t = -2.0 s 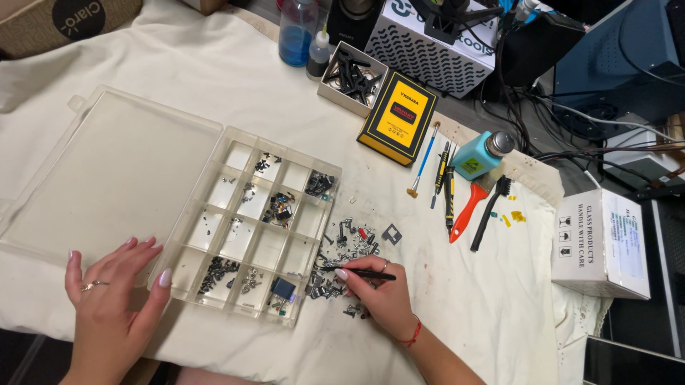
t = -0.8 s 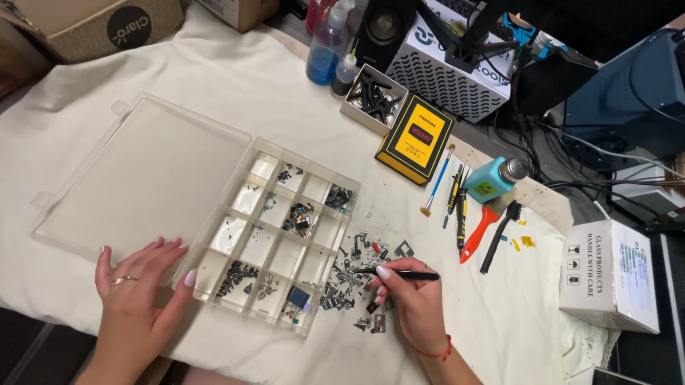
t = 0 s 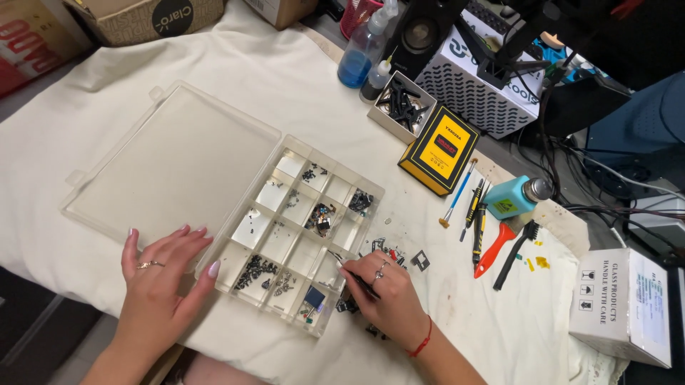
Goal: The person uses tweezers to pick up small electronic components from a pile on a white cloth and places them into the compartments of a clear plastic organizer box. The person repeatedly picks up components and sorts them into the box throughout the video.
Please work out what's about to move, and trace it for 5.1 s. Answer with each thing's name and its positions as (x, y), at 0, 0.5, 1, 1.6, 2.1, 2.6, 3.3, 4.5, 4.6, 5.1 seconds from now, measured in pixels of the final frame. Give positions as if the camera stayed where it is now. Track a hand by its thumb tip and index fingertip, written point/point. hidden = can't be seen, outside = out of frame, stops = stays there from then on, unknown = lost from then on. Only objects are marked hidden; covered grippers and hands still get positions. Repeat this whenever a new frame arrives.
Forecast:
black tweezers: (358, 278) (364, 277) (433, 283) (451, 289) (444, 283) (445, 285) (430, 294) (413, 310) (414, 310) (426, 307)
right hand: (345, 274)/(343, 271) (353, 276)/(355, 271) (414, 278)/(417, 272) (437, 284)/(436, 278) (427, 281)/(429, 274) (428, 281)/(430, 277) (411, 292)/(414, 285) (396, 311)/(401, 306) (396, 311)/(400, 307) (404, 307)/(407, 302)

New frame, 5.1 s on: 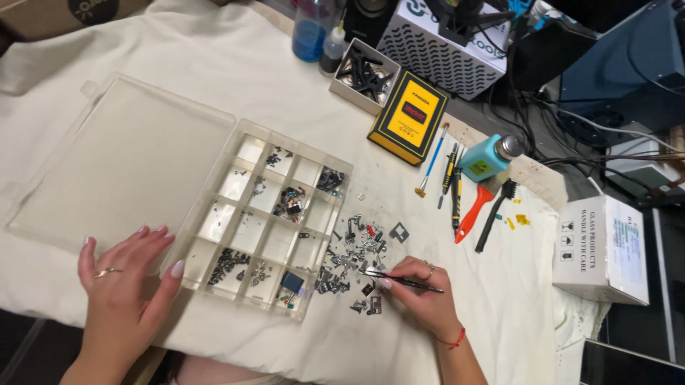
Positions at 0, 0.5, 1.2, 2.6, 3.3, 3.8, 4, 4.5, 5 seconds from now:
black tweezers: (405, 281) (347, 254) (240, 214) (236, 208) (238, 217) stops
right hand: (383, 283)/(386, 278) (329, 256)/(333, 250) (222, 221)/(223, 216) (222, 217)/(221, 214) (220, 221)/(227, 219) (219, 220)/(221, 218) stops

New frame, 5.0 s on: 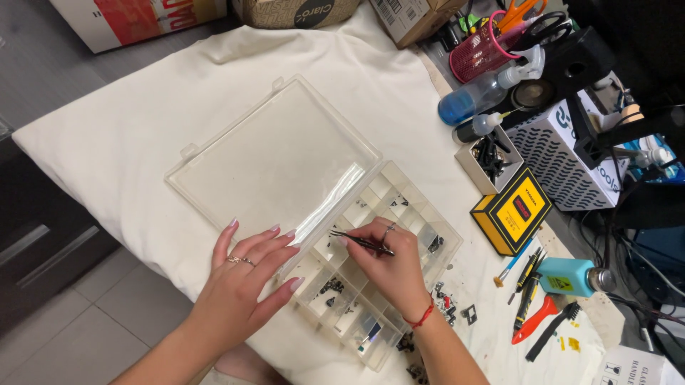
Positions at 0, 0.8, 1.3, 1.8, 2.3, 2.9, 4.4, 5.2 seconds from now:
black tweezers: (363, 242) (447, 302) (450, 266) (417, 192) (490, 255) (506, 339) (500, 358) (511, 356)
left hand: (297, 280)/(297, 254) (293, 280)/(298, 250) (293, 280)/(298, 249) (283, 274)/(296, 250) (286, 271)/(297, 248) (288, 267)/(299, 244) stops
right hand: (344, 241)/(346, 238) (423, 293)/(431, 289) (427, 253)/(434, 251) (400, 185)/(400, 186) (467, 244)/(472, 241) (490, 323)/(497, 318) (487, 341)/(492, 339) (499, 339)/(502, 338)

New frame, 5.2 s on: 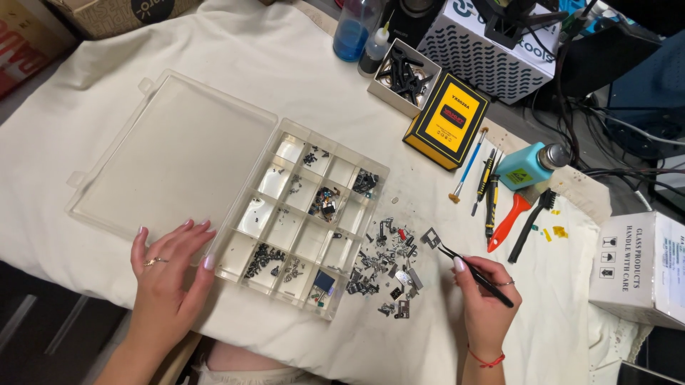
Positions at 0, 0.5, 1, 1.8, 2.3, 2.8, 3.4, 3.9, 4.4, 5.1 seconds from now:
black tweezers: (476, 276) (469, 275) (464, 280) (448, 276) (455, 276) (449, 286) (448, 288) (451, 283) (325, 234) (290, 225)
right hand: (460, 263)/(465, 261) (454, 266)/(458, 263) (448, 270)/(450, 267) (442, 270)/(437, 264) (435, 272)/(443, 267) (428, 276)/(435, 278) (428, 277)/(434, 279) (428, 269)/(438, 270) (303, 228)/(309, 229) (267, 222)/(275, 224)

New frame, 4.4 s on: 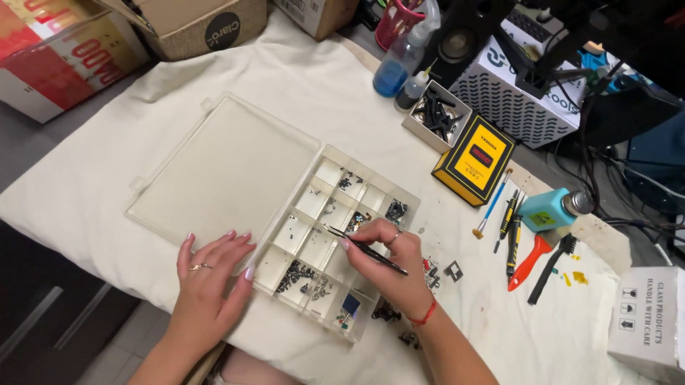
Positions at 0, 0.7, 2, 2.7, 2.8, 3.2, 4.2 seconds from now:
black tweezers: (367, 250) (332, 239) (471, 314) (466, 313) (465, 311) (461, 313) (436, 296)
right hand: (347, 243)/(352, 244) (312, 234)/(319, 237) (453, 300)/(460, 303) (444, 302)/(451, 302) (443, 301)/(450, 301) (439, 302)/(447, 302) (417, 290)/(423, 288)

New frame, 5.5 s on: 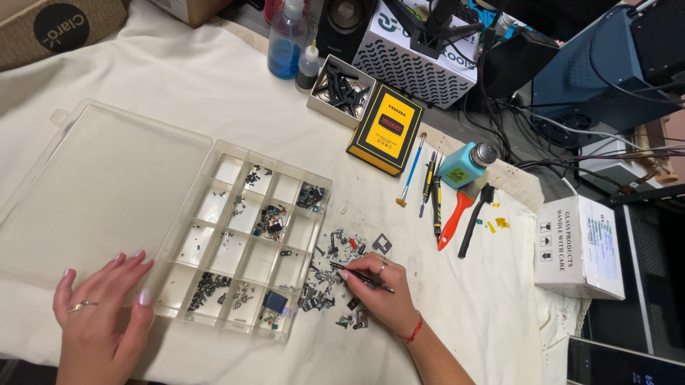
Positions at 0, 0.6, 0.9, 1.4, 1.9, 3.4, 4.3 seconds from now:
black tweezers: (363, 277) (368, 278) (330, 272) (244, 291) (201, 305) (420, 279) (406, 281)
right hand: (344, 274)/(346, 270) (346, 272)/(349, 270) (308, 269)/(310, 266) (219, 292)/(220, 288) (178, 306)/(181, 305) (402, 271)/(406, 269) (387, 278)/(391, 275)

